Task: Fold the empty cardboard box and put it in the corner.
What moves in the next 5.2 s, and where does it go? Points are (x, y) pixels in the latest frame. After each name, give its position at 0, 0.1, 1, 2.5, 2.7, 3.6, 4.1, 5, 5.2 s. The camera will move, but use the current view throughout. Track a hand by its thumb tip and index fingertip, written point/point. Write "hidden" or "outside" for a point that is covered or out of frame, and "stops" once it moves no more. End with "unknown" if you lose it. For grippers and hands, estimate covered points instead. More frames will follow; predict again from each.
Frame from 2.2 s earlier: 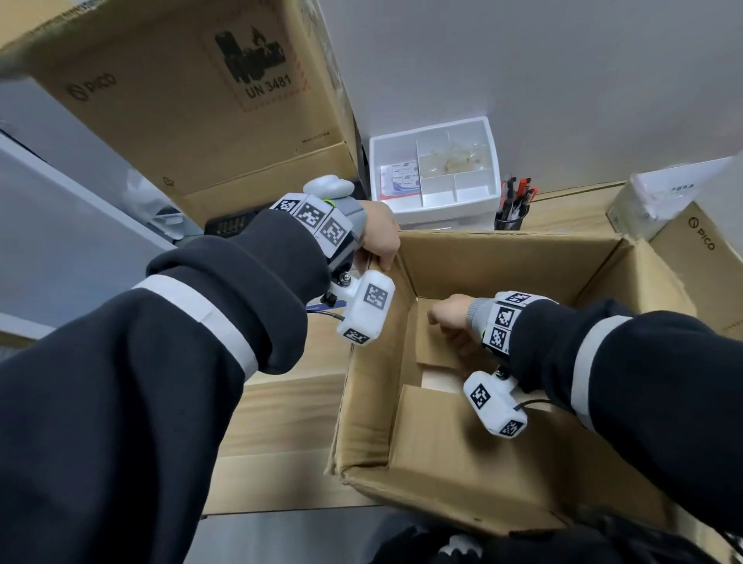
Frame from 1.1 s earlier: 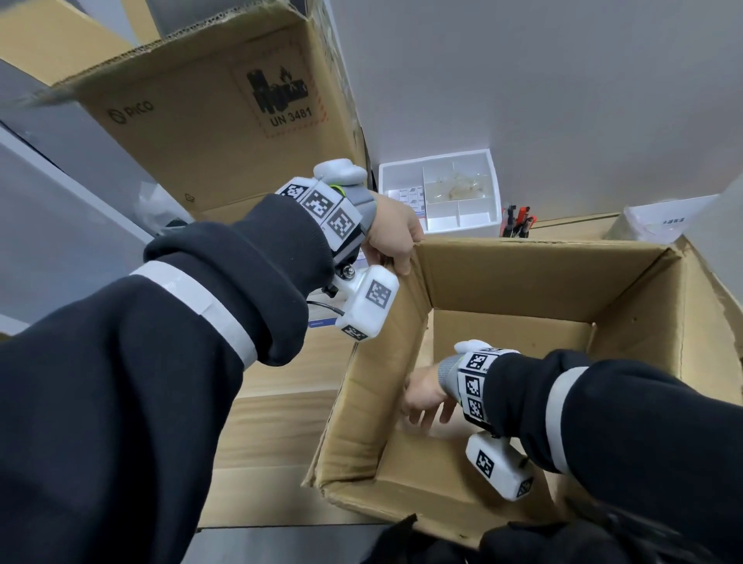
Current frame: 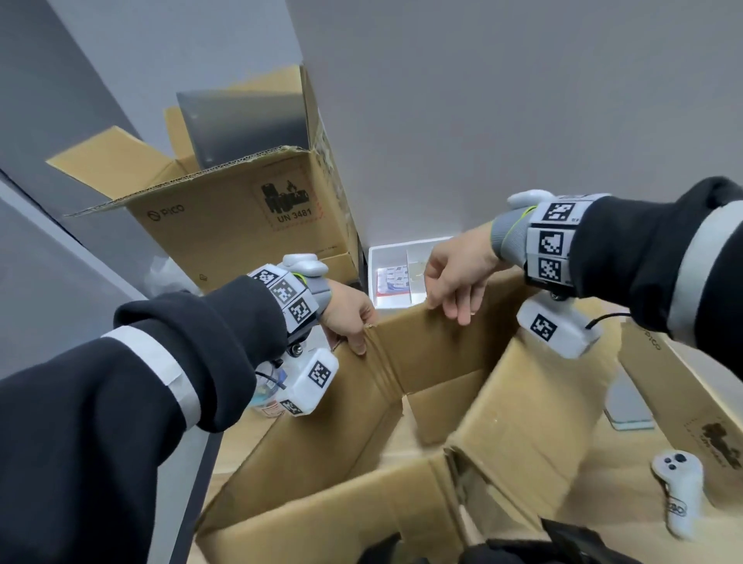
brown SF Express cardboard box: (418, 436) (406, 434) (423, 462) (415, 429) (416, 422) (396, 420) (392, 411) (407, 448) (417, 462)
left hand: (358, 352)/(361, 350) (356, 361)/(361, 359) (377, 403)/(402, 408) (392, 383)/(406, 364) (388, 382)/(404, 361) (362, 364)/(368, 364) (361, 386)/(378, 359) (324, 401)/(363, 386) (317, 400)/(352, 396)
right hand: (428, 306)/(438, 303) (429, 294)/(439, 291) (423, 377)/(412, 395) (426, 377)/(410, 355) (434, 378)/(403, 348) (493, 344)/(514, 354) (500, 334)/(506, 331) (515, 345)/(467, 338) (483, 355)/(459, 348)

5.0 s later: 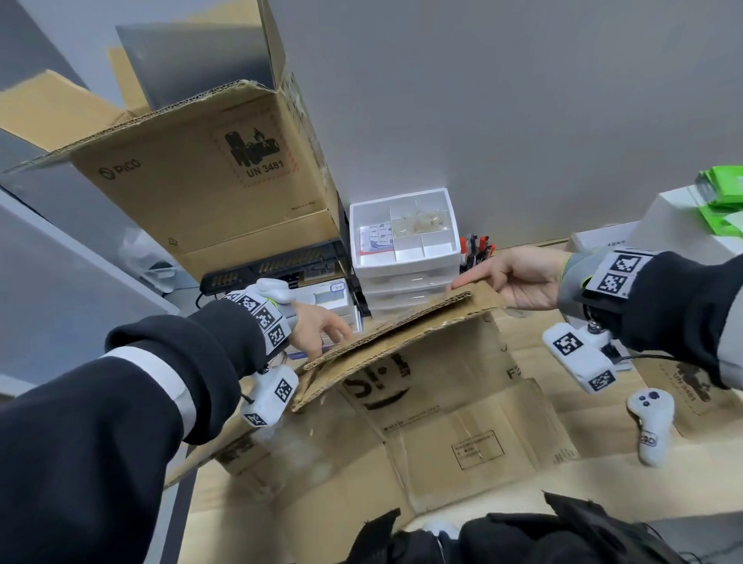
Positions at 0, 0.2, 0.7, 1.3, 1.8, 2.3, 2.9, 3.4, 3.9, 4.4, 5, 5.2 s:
brown SF Express cardboard box: (395, 401) (406, 414) (367, 405) (402, 410) (412, 414) (405, 415) (404, 419) (399, 422) (416, 422) (445, 406) (478, 384) (485, 371)
left hand: (310, 361)/(350, 345) (303, 361)/(339, 355) (266, 346)/(270, 351) (273, 367)/(243, 384) (279, 390)/(271, 399) (271, 391)/(272, 399) (268, 391)/(273, 390) (266, 405)/(263, 403) (281, 400)/(283, 386) (362, 299)/(367, 317) (446, 267)/(468, 278) (466, 257)/(445, 288)
right hand: (501, 294)/(453, 290) (469, 306)/(445, 300) (455, 270)/(454, 283) (479, 265)/(485, 274) (494, 274)/(499, 284) (508, 282)/(511, 291) (504, 316)/(515, 321) (503, 346)/(501, 322) (511, 330)/(519, 316) (498, 324)/(501, 320) (452, 321)/(447, 293) (461, 319)/(458, 293)

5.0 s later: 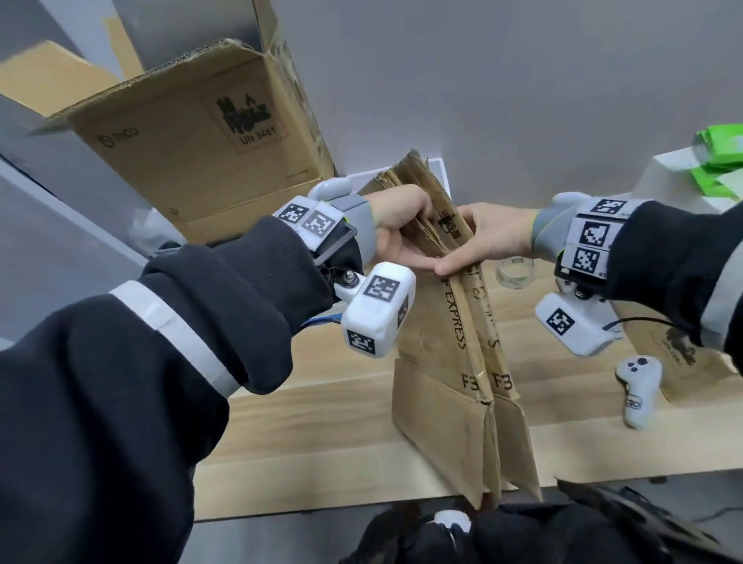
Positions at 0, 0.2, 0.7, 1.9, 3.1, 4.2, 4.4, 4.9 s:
brown SF Express cardboard box: (453, 337) (461, 326) (451, 341) (376, 358) (328, 356) (304, 376) (286, 387) (228, 461)
left hand: (425, 226)/(447, 237) (443, 215)/(426, 248) (381, 294)/(397, 232) (344, 356)/(338, 332) (293, 360)/(286, 343) (271, 379)/(263, 357) (258, 397)/(247, 374) (153, 537)/(150, 503)
right hand: (427, 275)/(428, 253) (438, 275)/(437, 252) (410, 289)/(417, 269) (380, 332)/(381, 314) (301, 297)/(309, 299) (312, 344)/(311, 329) (288, 358)/(288, 338) (222, 417)/(215, 404)

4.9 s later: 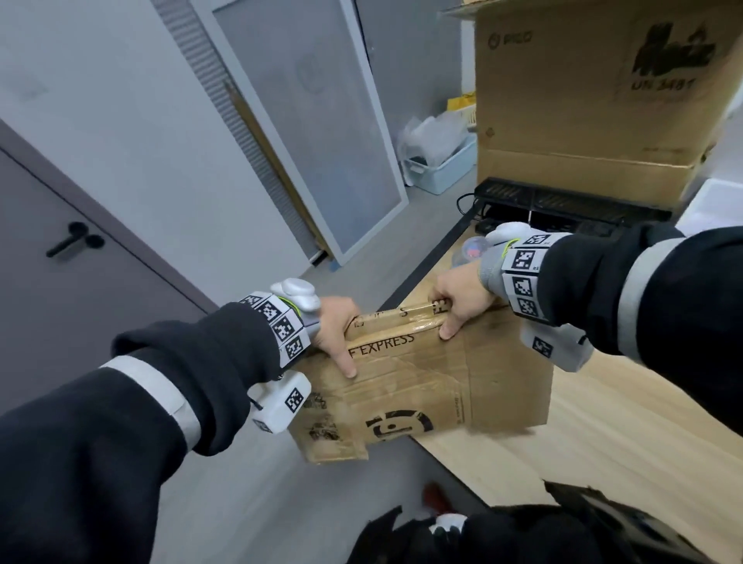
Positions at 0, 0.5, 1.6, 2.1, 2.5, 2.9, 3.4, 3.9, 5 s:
brown SF Express cardboard box: (424, 372) (316, 378) outside outside outside outside outside outside outside
left hand: (353, 379)/(357, 353) (229, 414)/(236, 378) outside outside outside outside outside outside outside
right hand: (441, 337)/(440, 322) (330, 336)/(325, 310) outside outside outside outside outside outside outside

